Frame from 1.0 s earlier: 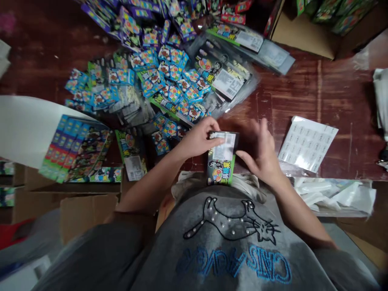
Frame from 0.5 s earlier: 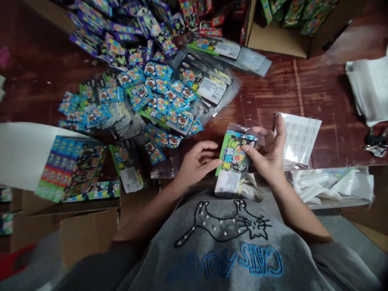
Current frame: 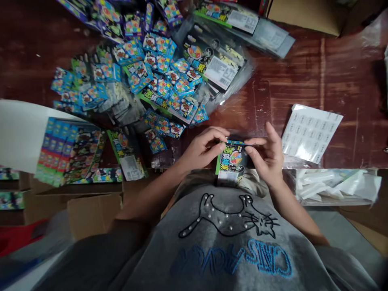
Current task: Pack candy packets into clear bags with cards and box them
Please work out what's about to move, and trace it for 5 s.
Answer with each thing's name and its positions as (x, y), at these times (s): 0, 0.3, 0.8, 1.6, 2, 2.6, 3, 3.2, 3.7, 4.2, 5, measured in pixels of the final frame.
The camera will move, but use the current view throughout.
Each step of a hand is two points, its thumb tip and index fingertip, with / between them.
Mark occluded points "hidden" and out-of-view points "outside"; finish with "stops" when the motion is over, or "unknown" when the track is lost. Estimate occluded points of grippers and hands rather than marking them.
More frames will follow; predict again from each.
clear bag with printed card: (231, 162) (230, 160) (232, 161) (231, 163) (234, 163) (230, 162) (172, 142) (127, 151) (121, 146) (112, 148) (112, 148)
clear bag with printed card: (210, 64) (210, 64) (210, 64) (210, 64) (210, 64) (210, 64) (210, 64) (210, 64) (213, 60) (233, 36) (218, 152)
left hand: (226, 147)/(226, 144) (225, 140)/(224, 135) (231, 139)/(230, 139) (232, 149)/(233, 145) (233, 146)/(237, 142) (228, 146)/(231, 140) (141, 167)/(97, 150) (151, 163)/(99, 157) (140, 162)/(99, 152) (143, 125)/(128, 107) (226, 152)/(229, 144)
right hand: (245, 150)/(269, 122) (245, 146)/(274, 111) (248, 140)/(267, 104) (250, 154)/(262, 120) (253, 146)/(251, 136) (236, 146)/(233, 139) (147, 108)/(146, 106) (97, 129)/(98, 129) (217, 59)/(233, 39) (265, 38)/(259, 46) (230, 144)/(233, 143)

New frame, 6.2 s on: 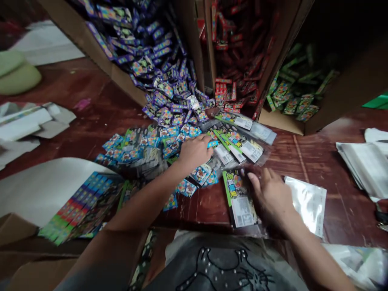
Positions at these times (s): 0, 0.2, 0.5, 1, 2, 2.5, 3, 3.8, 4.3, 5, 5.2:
clear bag with printed card: (239, 198) (239, 198) (239, 198) (239, 198) (239, 198) (239, 198) (239, 198) (239, 198) (239, 198) (241, 223) (224, 211)
blue candy packet: (212, 144) (209, 132) (215, 141) (245, 159) (254, 179) (254, 179) (254, 179) (254, 179) (254, 179) (254, 179) (249, 175)
purple candy packet: hidden hidden (199, 97) (262, 150) (262, 185) (262, 185) (262, 185) (262, 185) (262, 182) (264, 178) (262, 183)
red candy packet: hidden hidden hidden hidden hidden (250, 109) (288, 177) (283, 186) (278, 185) (276, 187) (274, 190)
green candy packet: hidden hidden hidden hidden hidden hidden (269, 112) (284, 150) (297, 185) (293, 190) (291, 191)
left hand: (209, 148)/(211, 139) (210, 136)/(208, 127) (216, 138)/(217, 130) (243, 154)/(246, 147) (245, 111)/(245, 103) (252, 109)/(249, 104) (292, 173)/(291, 167) (288, 188)/(291, 177) (271, 208)/(287, 169) (258, 247)/(267, 214) (234, 231)/(235, 200)
right hand: (248, 173)/(254, 173) (241, 125)/(243, 113) (205, 103)/(206, 94) (269, 161)/(267, 159) (276, 127)/(282, 116) (286, 121)/(287, 115) (270, 119)/(273, 113) unknown

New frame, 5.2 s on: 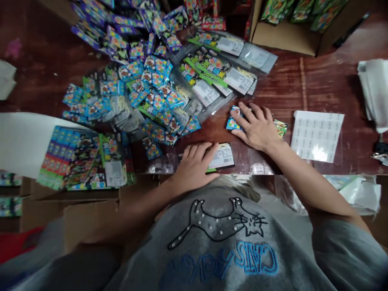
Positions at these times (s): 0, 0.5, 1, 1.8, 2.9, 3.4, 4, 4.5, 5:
clear bag with printed card: (209, 158) (201, 153) (206, 155) (207, 155) (212, 153) (225, 136) (224, 161) (225, 166) (229, 166)
blue candy packet: (234, 119) (229, 147) (230, 151) hidden hidden hidden hidden hidden hidden
purple candy packet: (250, 126) (244, 138) (238, 151) (233, 148) hidden hidden hidden hidden hidden
red candy packet: (261, 131) (255, 141) (249, 152) (247, 145) (235, 146) hidden hidden hidden hidden
green candy packet: (280, 129) (270, 141) (267, 143) (262, 146) (243, 146) hidden hidden hidden hidden
left hand: (218, 172)/(218, 145) (207, 167)/(204, 143) (210, 169)/(211, 144) (212, 169)/(212, 143) (216, 167)/(217, 141) (228, 152)/(212, 122) (214, 139)/(214, 138) (225, 142)/(224, 142) (234, 145)/(233, 141)
right hand: (232, 134)/(232, 113) (230, 161)/(222, 140) (243, 167)/(231, 139) (251, 165)/(244, 130) (247, 159)/(237, 135) (237, 145)/(243, 121) (236, 146)/(239, 137) (237, 148)/(237, 145) (249, 145)/(248, 145)

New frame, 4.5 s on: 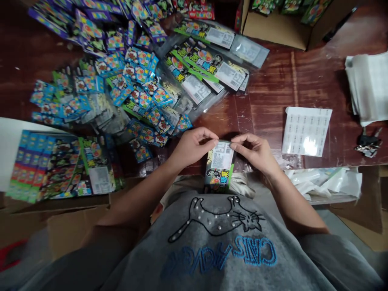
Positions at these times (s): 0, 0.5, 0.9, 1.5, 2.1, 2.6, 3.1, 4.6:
clear bag with printed card: (219, 166) (229, 163) (240, 162) (259, 167) (257, 166) (235, 171) (215, 169) (196, 164)
white sticker sheet: (307, 132) (307, 132) (307, 132) (307, 132) (302, 126) (292, 127) stops
left hand: (218, 142)/(217, 141) (227, 144)/(226, 141) (238, 144)/(236, 144) (278, 152)/(280, 154) (266, 148)/(266, 147) (237, 151)/(238, 145) (219, 147)/(212, 138) (202, 163)/(194, 139)
right hand: (230, 147)/(231, 144) (243, 144)/(241, 144) (257, 153)/(251, 152) (317, 113)/(314, 110) (335, 130)/(340, 118) (242, 149)/(239, 130) (237, 152)/(247, 116) (213, 148)/(224, 114)

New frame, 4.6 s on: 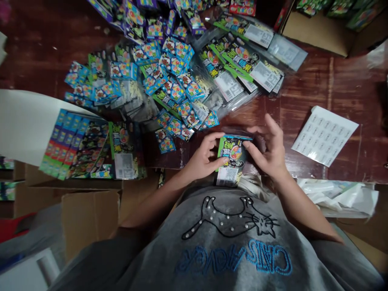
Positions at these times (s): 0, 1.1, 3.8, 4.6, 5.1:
clear bag with printed card: (232, 160) (233, 167) (111, 148) stops
clear bag with printed card: hidden hidden (233, 164) (239, 142) (239, 138)
left hand: (227, 160)/(222, 135) (233, 152)/(234, 147) (236, 171)/(240, 151) (196, 133)/(194, 113) (181, 121)/(187, 107)
right hand: (243, 147)/(262, 113) (253, 157)/(259, 128) (245, 163)/(244, 164) (246, 128)/(254, 123) (197, 30)/(198, 7)

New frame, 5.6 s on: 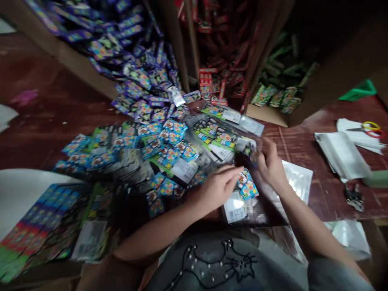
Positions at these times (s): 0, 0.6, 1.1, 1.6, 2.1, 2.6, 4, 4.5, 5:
clear bag with printed card: (233, 204) (233, 204) (233, 204) (233, 204) (235, 198) (212, 215) (204, 214) (208, 211) (216, 207)
blue candy packet: (246, 185) (245, 187) (245, 187) (245, 187) (245, 187) (245, 187) (235, 192) (232, 205) (235, 199)
purple candy packet: (246, 146) (260, 186) (260, 186) (260, 186) (260, 186) (260, 186) (245, 197) (241, 206) (242, 197)
red candy packet: hidden hidden (267, 140) (284, 197) (287, 199) (280, 189) stops
green candy packet: hidden (265, 94) (276, 142) (290, 200) (290, 208) (289, 203) stops
left hand: (235, 176)/(243, 171) (230, 96)/(228, 76) (255, 140)/(265, 133) (272, 211)/(274, 194) (233, 211)/(252, 215) (223, 230)/(228, 201) (217, 227)/(211, 197) (221, 224)/(218, 194) (227, 221)/(223, 191)
right hand: (255, 155)/(258, 142) (265, 106)/(269, 95) unknown

